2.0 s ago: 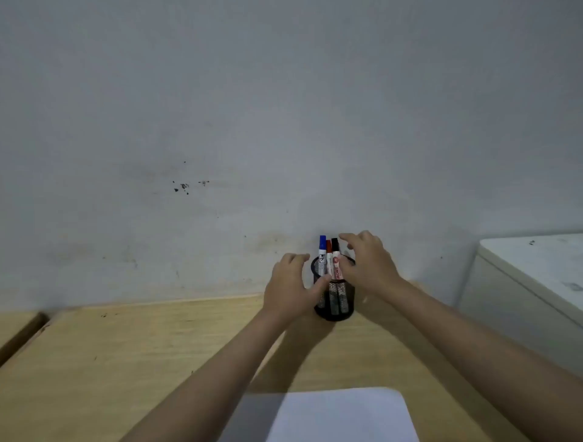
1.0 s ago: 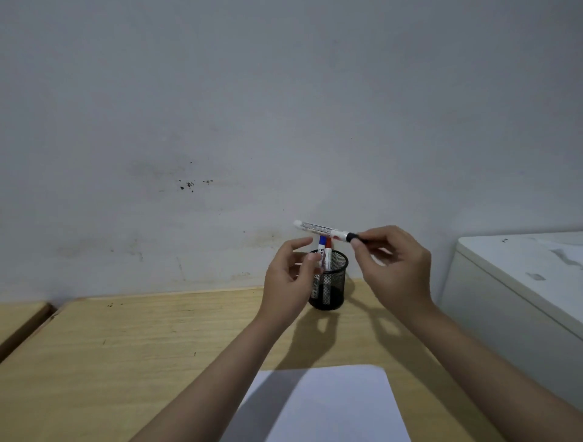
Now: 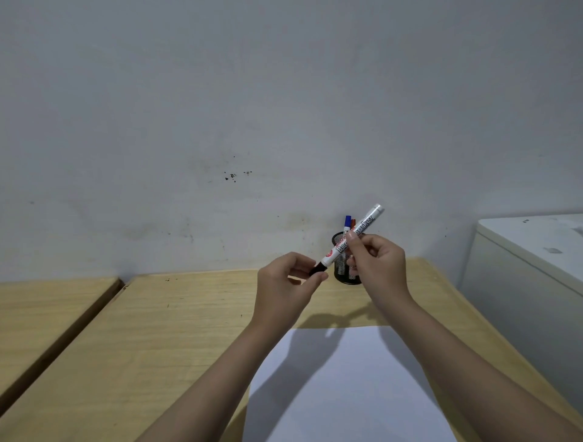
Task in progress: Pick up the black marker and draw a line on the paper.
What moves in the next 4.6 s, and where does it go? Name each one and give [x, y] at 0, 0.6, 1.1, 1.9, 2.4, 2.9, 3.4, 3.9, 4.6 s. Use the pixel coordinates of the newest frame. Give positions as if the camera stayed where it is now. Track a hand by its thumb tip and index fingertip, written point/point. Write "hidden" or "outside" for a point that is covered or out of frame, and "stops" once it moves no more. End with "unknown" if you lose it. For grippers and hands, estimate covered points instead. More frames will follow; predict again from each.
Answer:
black marker: [347, 240] [353, 246] [346, 248] [339, 246] [326, 266] [314, 296] [294, 314] [291, 315] [305, 310]
black marker cap: [317, 270] [323, 273] [313, 272] [282, 287] [265, 306] stops
left hand: [325, 275]/[317, 269] [320, 276]/[324, 275] [311, 273]/[316, 269] [279, 283]/[288, 291] [262, 310]/[267, 308] [263, 328]/[259, 320] [264, 339]/[260, 327] stops
right hand: [349, 230]/[344, 246] [336, 250]/[333, 258] [328, 252]/[326, 262] [323, 254]/[317, 251] [312, 275]/[306, 276] [285, 299]/[294, 300] [272, 309]/[284, 316] [269, 311]/[281, 318] [282, 299]/[291, 309]

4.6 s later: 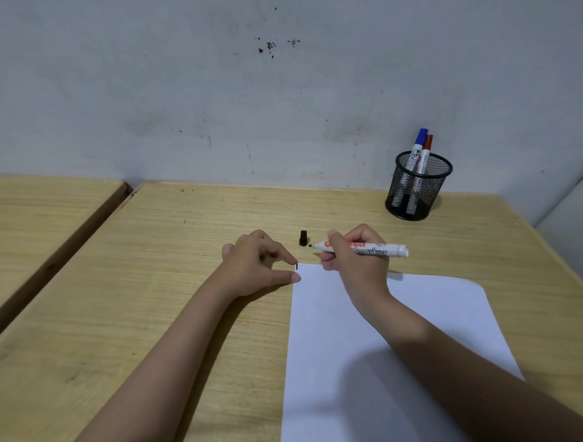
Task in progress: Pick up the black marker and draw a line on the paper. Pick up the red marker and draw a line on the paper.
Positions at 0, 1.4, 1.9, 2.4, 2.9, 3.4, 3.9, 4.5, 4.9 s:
black marker: [360, 249] [435, 221] [476, 207] [392, 186] [458, 148] [453, 141] [428, 171] stops
black marker cap: [303, 238] [366, 225] [396, 222] [356, 181] [466, 128] [482, 98] [442, 137] [437, 136] [433, 136]
red marker: [420, 174] [420, 174] [420, 174] [420, 174] [420, 174] [420, 174] [420, 174] [434, 168] [502, 126]
red marker cap: [428, 142] [428, 142] [428, 142] [428, 142] [428, 142] [428, 142] [428, 142] [439, 138] [444, 156]
left hand: [304, 276]/[299, 261] [359, 230]/[364, 220] [385, 224]/[397, 217] [367, 178]/[362, 170] [479, 110]/[454, 107] [432, 161]/[406, 152] [431, 164]/[412, 156] [434, 164]/[407, 160] [433, 160]/[426, 146]
right hand: [331, 231]/[343, 246] [400, 193]/[424, 223] [419, 185]/[457, 210] [413, 192]/[429, 203] [466, 146]/[481, 109] [467, 124]/[480, 88] [441, 149]/[439, 120] [435, 140]/[441, 138] [519, 113]/[522, 108]

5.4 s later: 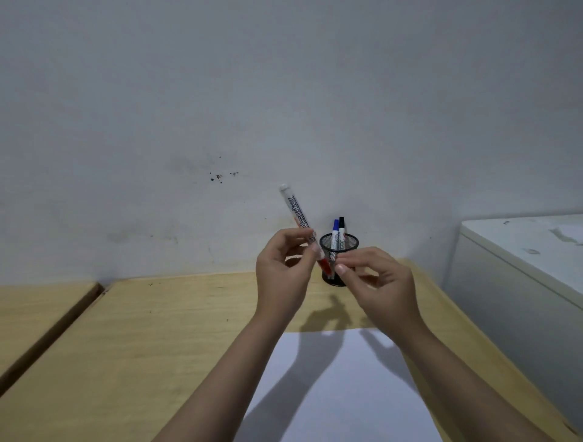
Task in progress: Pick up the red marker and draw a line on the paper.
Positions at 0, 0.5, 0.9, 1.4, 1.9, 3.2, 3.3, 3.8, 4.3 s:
red marker: [305, 228] [321, 256] [334, 268] [343, 291] [364, 282] [270, 312] [268, 314] stops
red marker cap: [324, 266] [291, 294] [298, 291] [303, 314] [253, 301] [248, 314] stops
left hand: [317, 245]/[316, 236] [306, 281]/[307, 273] [301, 299]/[299, 289] [297, 311]/[309, 311] [257, 305]/[252, 301] [249, 353]/[245, 335] stops
right hand: [339, 267]/[338, 262] [325, 245]/[322, 255] [329, 259]/[323, 266] [322, 291]/[317, 290] [349, 272]/[342, 274] [255, 312]/[266, 319] [254, 313]/[264, 320] [254, 316]/[264, 322] [255, 320]/[266, 323]

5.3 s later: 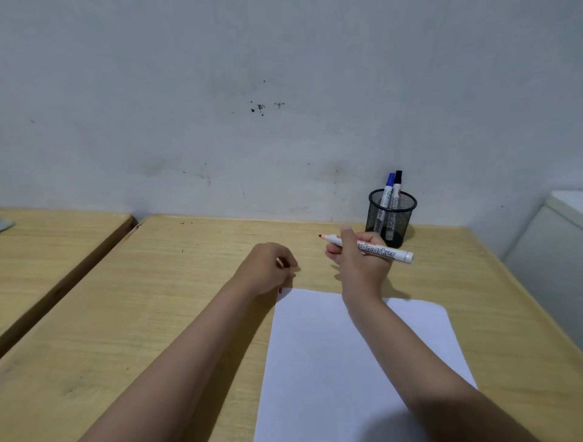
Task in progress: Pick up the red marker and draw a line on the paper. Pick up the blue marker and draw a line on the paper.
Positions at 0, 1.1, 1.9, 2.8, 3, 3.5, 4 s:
red marker: [367, 248] [406, 246] [393, 223] [407, 202] [398, 204] stops
red marker cap: hidden [336, 246] [365, 201] [407, 179] [404, 179] [396, 178] [396, 178]
blue marker: [384, 203] [384, 203] [384, 203] [384, 203] [387, 203] [405, 179] [387, 181]
blue marker cap: [391, 180] [391, 180] [391, 180] [391, 180] [391, 179] [419, 162] hidden
left hand: [296, 270]/[296, 267] [336, 249]/[337, 245] [359, 205]/[349, 194] [392, 201]/[372, 194] [393, 201]/[373, 195] [386, 196]/[386, 190] [378, 203]/[366, 193]
right hand: [344, 224]/[351, 237] [356, 224]/[372, 242] [372, 222]/[378, 190] [399, 184]/[404, 163] [390, 182]/[395, 170] [414, 164]/[415, 159] [408, 209]/[413, 204]

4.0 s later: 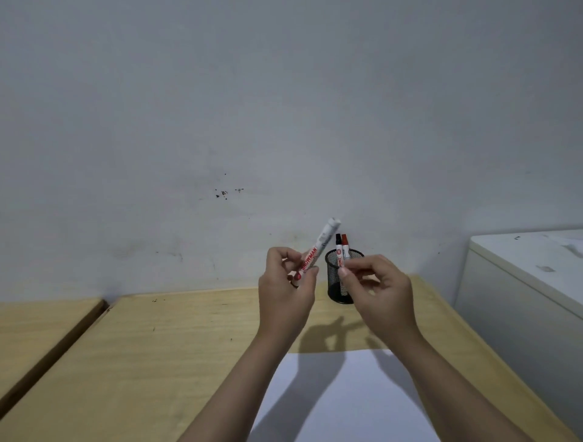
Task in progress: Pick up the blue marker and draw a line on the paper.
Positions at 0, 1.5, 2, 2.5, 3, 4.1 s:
blue marker: [314, 252] [354, 284] [334, 312] [275, 336] [271, 341] [301, 311]
blue marker cap: hidden [263, 315] [264, 328] stops
left hand: [316, 267]/[304, 261] [268, 317]/[270, 311] [263, 335]/[265, 318] [254, 373]/[252, 352] [252, 371]/[251, 351] [269, 332]/[271, 317]
right hand: [340, 270]/[343, 265] [335, 276]/[330, 292] [311, 307]/[316, 312] [258, 326]/[268, 343] [259, 334]/[267, 348] [301, 290]/[299, 303]

